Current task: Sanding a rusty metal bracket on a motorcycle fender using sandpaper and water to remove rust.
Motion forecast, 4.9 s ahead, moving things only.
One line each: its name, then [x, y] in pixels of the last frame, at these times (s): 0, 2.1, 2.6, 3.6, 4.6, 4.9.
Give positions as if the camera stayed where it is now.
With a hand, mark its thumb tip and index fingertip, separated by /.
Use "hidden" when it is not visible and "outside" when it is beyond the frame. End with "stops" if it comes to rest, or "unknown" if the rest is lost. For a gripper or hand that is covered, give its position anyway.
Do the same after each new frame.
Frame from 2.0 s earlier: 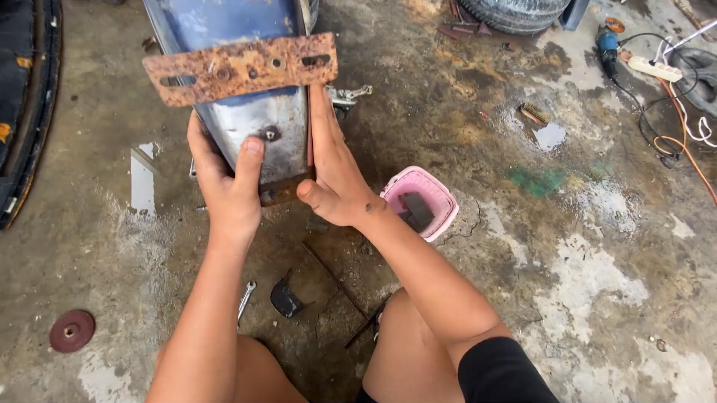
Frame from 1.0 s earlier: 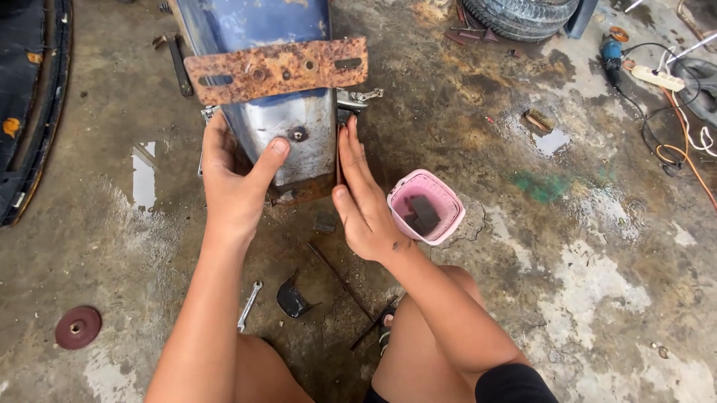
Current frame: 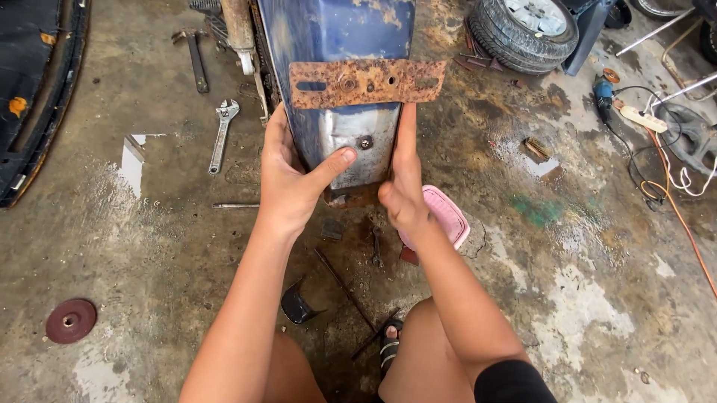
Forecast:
left hand: [355, 156]/[295, 97] [351, 151]/[307, 99] [340, 153]/[308, 100] [342, 154]/[317, 114] [334, 167]/[302, 109] [324, 167]/[294, 110]

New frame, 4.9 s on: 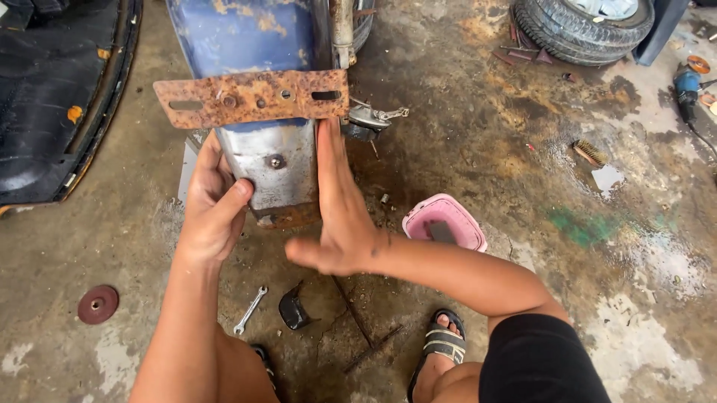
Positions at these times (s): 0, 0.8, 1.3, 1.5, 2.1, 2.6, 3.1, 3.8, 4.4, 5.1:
left hand: [248, 189]/[234, 128] [258, 184]/[239, 126] [264, 188]/[206, 122] [255, 204]/[214, 125] [261, 207]/[216, 118] [263, 200]/[213, 130] [270, 198]/[216, 129] [269, 191]/[213, 128] [269, 195]/[216, 133] [270, 194]/[217, 133]
right hand: [288, 252]/[323, 128] [273, 232]/[332, 115] [276, 224]/[331, 104] [273, 216]/[330, 109] [284, 246]/[324, 119] [268, 208]/[294, 131] [266, 231]/[321, 125] [264, 235]/[329, 124] [289, 189]/[324, 105] [275, 235]/[323, 132]

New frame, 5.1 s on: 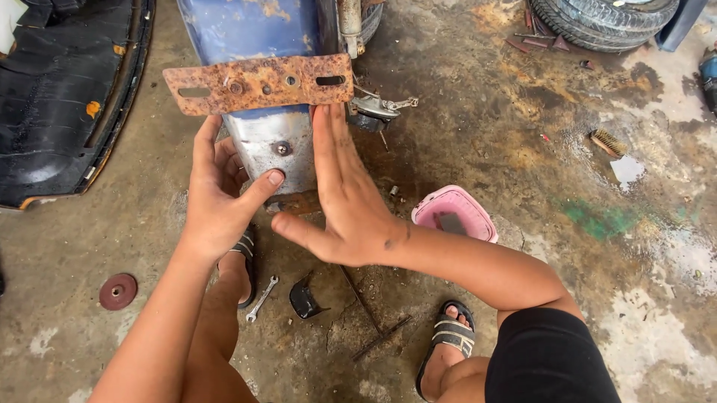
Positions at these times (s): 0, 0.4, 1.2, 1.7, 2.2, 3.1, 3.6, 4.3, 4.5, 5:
reddish-brown sandpaper piece: hidden hidden hidden [302, 133] [312, 114] [324, 147] [330, 162] [342, 176] [343, 176] [338, 41]
right hand: [278, 214]/[323, 113] [278, 199]/[330, 106] [265, 228]/[311, 122] [272, 224]/[310, 118] [275, 212]/[322, 109] [279, 215]/[341, 116] [284, 258]/[337, 154] [332, 252]/[351, 140] [331, 247]/[348, 135] [335, 111]/[349, 20]

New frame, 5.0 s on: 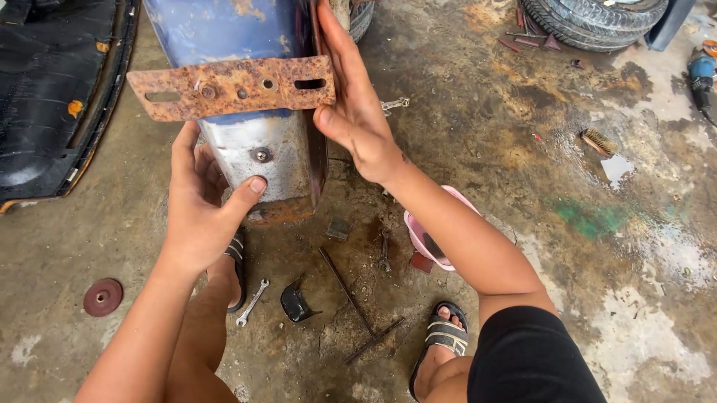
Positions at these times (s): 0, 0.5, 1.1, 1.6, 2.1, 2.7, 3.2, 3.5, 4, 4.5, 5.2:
reddish-brown sandpaper piece: [318, 39] [323, 168] [326, 183] [328, 127] [328, 103] [315, 125] [319, 147] [319, 136] [322, 112] [321, 107] [314, 113]
right hand: [316, 113]/[329, 17] [300, 245]/[326, 130] [297, 268]/[327, 145] [293, 207]/[330, 76] [289, 168]/[326, 25] [264, 191]/[312, 66] [291, 232]/[320, 103] [287, 221]/[308, 100] [305, 177]/[323, 50] [312, 155]/[322, 24] [307, 173]/[319, 59]

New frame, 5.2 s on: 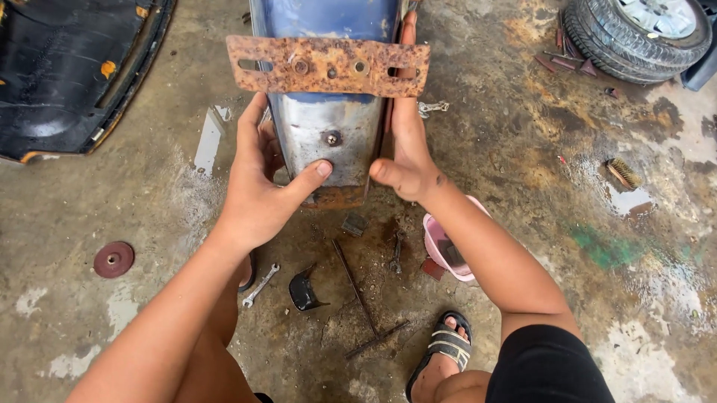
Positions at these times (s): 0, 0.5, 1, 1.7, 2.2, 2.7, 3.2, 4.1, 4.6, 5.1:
reddish-brown sandpaper piece: [389, 112] [389, 103] [376, 187] [379, 183] [392, 114] [406, 33] [389, 164] [411, 124] [423, 29] [428, 111]
right hand: [373, 172]/[401, 57] [386, 133]/[383, 48] [357, 264]/[385, 162] [348, 259]/[390, 148] [376, 171]/[407, 62] [395, 121]/[416, 21] [399, 179]/[391, 129] [400, 111]/[405, 89] [412, 23]/outside [425, 101]/[441, 75]

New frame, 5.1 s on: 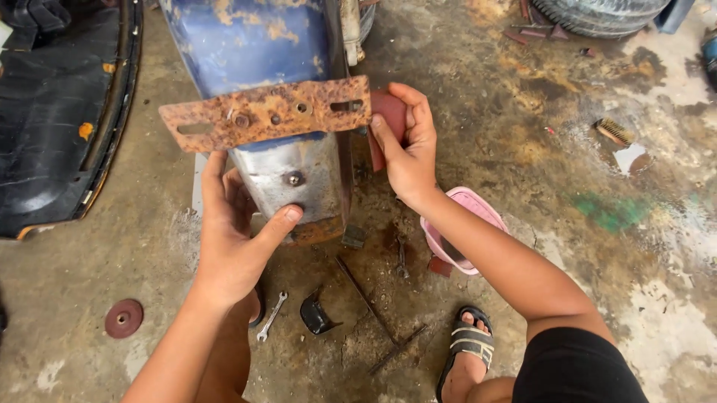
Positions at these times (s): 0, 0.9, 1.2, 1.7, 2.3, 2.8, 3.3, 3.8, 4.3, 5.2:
reddish-brown sandpaper piece: [385, 125] [373, 97] [366, 151] [369, 159] [367, 144] [375, 89] [363, 46] [366, 96] [364, 144] [353, 61]
right hand: [380, 117]/[391, 88] [352, 97]/[360, 74] [354, 147]/[357, 137] [352, 152]/[356, 140] [349, 132]/[353, 121] [350, 88]/[351, 73] [351, 45]/[350, 22] [351, 91]/[349, 72] [351, 139]/[349, 118] [351, 76]/[333, 61]

